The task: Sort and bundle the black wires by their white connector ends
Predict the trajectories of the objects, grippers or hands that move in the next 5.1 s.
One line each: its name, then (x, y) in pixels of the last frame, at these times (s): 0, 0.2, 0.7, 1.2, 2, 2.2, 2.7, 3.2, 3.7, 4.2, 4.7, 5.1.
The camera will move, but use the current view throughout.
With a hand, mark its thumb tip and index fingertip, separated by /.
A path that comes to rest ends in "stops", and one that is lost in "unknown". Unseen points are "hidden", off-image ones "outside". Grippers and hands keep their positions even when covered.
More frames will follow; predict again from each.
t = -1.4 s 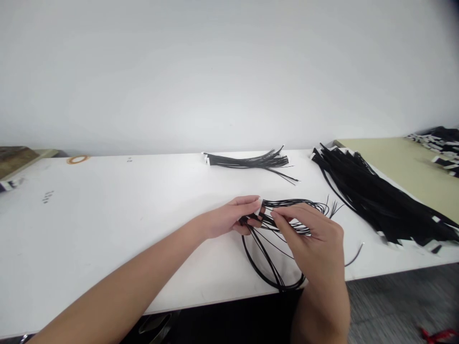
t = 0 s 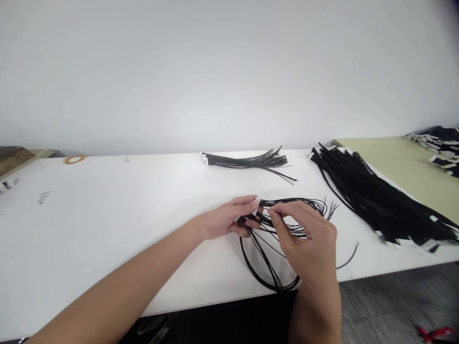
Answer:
looped black wire bundle with white connectors: (272, 227) (272, 227) (276, 222) (276, 213) (278, 204) stops
left hand: (261, 204)/(255, 213) (261, 203)/(256, 213) (257, 197)/(256, 206) (252, 189)/(254, 201) (249, 186)/(254, 199) stops
right hand: (277, 213)/(272, 214) (275, 213)/(271, 215) (295, 210)/(298, 206) unknown

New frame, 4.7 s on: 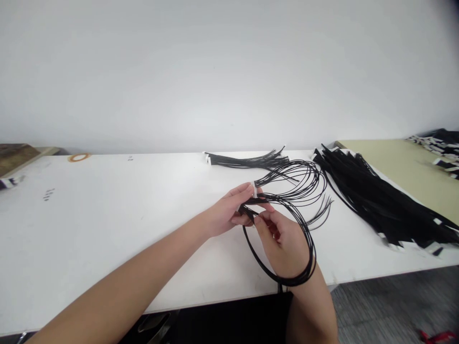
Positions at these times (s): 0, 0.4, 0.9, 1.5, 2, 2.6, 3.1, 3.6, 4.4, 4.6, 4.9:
looped black wire bundle with white connectors: (280, 203) (280, 203) (280, 203) (280, 201) (279, 203) (283, 210) (282, 211) (282, 213) (282, 217) stops
left hand: (255, 185)/(258, 199) (255, 184)/(259, 198) (254, 185)/(258, 198) (254, 184)/(258, 196) (252, 183)/(258, 194) (256, 188)/(260, 201) (258, 188)/(259, 198) (259, 190)/(258, 201) (262, 194)/(262, 205) stops
right hand: (256, 220)/(256, 225) (257, 218)/(256, 222) (261, 213)/(256, 207) (262, 218)/(266, 224) (309, 225)/(314, 226) (385, 212)/(378, 205) (404, 213)/(388, 208) (324, 218)/(332, 229) (315, 219)/(326, 234) stops

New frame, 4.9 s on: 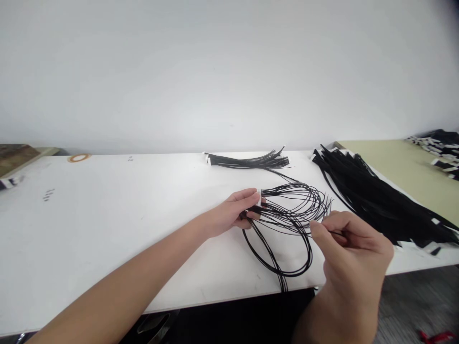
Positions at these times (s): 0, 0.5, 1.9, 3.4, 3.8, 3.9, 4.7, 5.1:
looped black wire bundle with white connectors: (281, 218) (281, 221) (280, 226) (277, 229) (280, 217) (280, 207) (280, 199) (280, 199)
left hand: (262, 194)/(261, 206) (265, 198)/(263, 210) (268, 202)/(265, 214) (268, 205)/(266, 217) (259, 193)/(260, 203) (253, 185)/(257, 196) (245, 182)/(255, 195) (247, 183)/(255, 199)
right hand: (312, 221)/(324, 235) (315, 221)/(325, 235) (302, 219)/(300, 214) (285, 216)/(280, 216) (325, 206)/(327, 198) (350, 205)/(346, 198) (262, 216)/(256, 212) (264, 213)/(259, 206)

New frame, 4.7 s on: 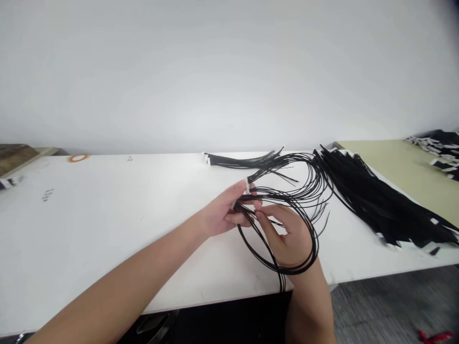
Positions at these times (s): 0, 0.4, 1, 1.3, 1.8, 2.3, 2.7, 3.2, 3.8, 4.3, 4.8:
looped black wire bundle with white connectors: (280, 200) (279, 199) (271, 195) (271, 195) (272, 197) (280, 220) (278, 219) (277, 209) (277, 208) (277, 210) (280, 218)
left hand: (245, 182)/(254, 195) (247, 183)/(255, 199) (242, 177)/(251, 188) (244, 180)/(252, 189) (247, 182)/(252, 191) (260, 195)/(261, 209) (261, 196)/(258, 205) (252, 186)/(253, 194) (252, 185)/(252, 195) (254, 187)/(254, 197) (260, 194)/(257, 204)
right hand: (262, 216)/(256, 212) (264, 213)/(258, 207) (297, 218)/(291, 213) (318, 212)/(313, 208) (318, 213)/(320, 195) (345, 211)/(365, 199) (335, 208)/(337, 210) (321, 205)/(324, 206) (314, 206)/(317, 206) (316, 210)/(315, 213) (312, 213)/(310, 211)

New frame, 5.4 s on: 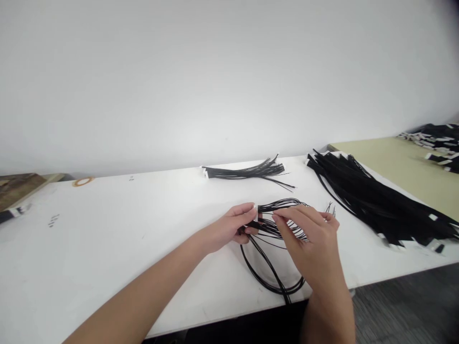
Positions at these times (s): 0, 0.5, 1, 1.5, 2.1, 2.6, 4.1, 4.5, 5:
looped black wire bundle with white connectors: (273, 232) (272, 233) (270, 234) (271, 229) (265, 199) (270, 204) (269, 206) (271, 211) (272, 214)
left hand: (260, 210)/(257, 221) (259, 211)/(259, 224) (260, 213)/(262, 223) (256, 207)/(255, 217) (235, 187)/(244, 197) (240, 192)/(247, 204) (244, 193)/(249, 204) (245, 194)/(249, 206) (248, 196)/(252, 205)
right hand: (280, 217)/(276, 218) (280, 217)/(275, 219) (273, 218)/(270, 220) (276, 212)/(275, 210) (263, 223)/(263, 226) (257, 225)/(253, 230) (262, 223)/(266, 226) (359, 219)/(345, 218) (388, 214)/(370, 208)

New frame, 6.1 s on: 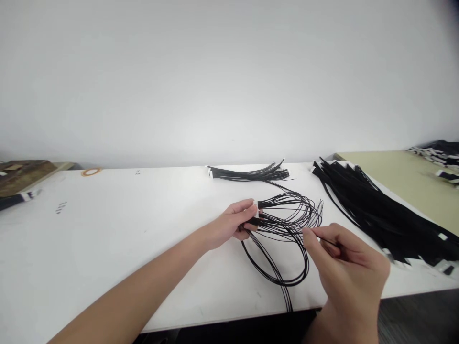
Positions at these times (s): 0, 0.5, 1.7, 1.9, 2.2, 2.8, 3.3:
looped black wire bundle with white connectors: (278, 227) (278, 229) (276, 239) (276, 238) (275, 232) (276, 211) (279, 214)
left hand: (259, 207)/(259, 218) (262, 208)/(260, 219) (265, 215)/(259, 227) (264, 215)/(258, 225) (260, 209)/(254, 219) (243, 192)/(248, 207) (245, 196)/(250, 211)
right hand: (305, 231)/(311, 234) (306, 232)/(312, 237) (280, 228)/(273, 227) (278, 227)/(272, 227) (290, 225)/(286, 221) (265, 230)/(258, 227) (267, 229)/(265, 226)

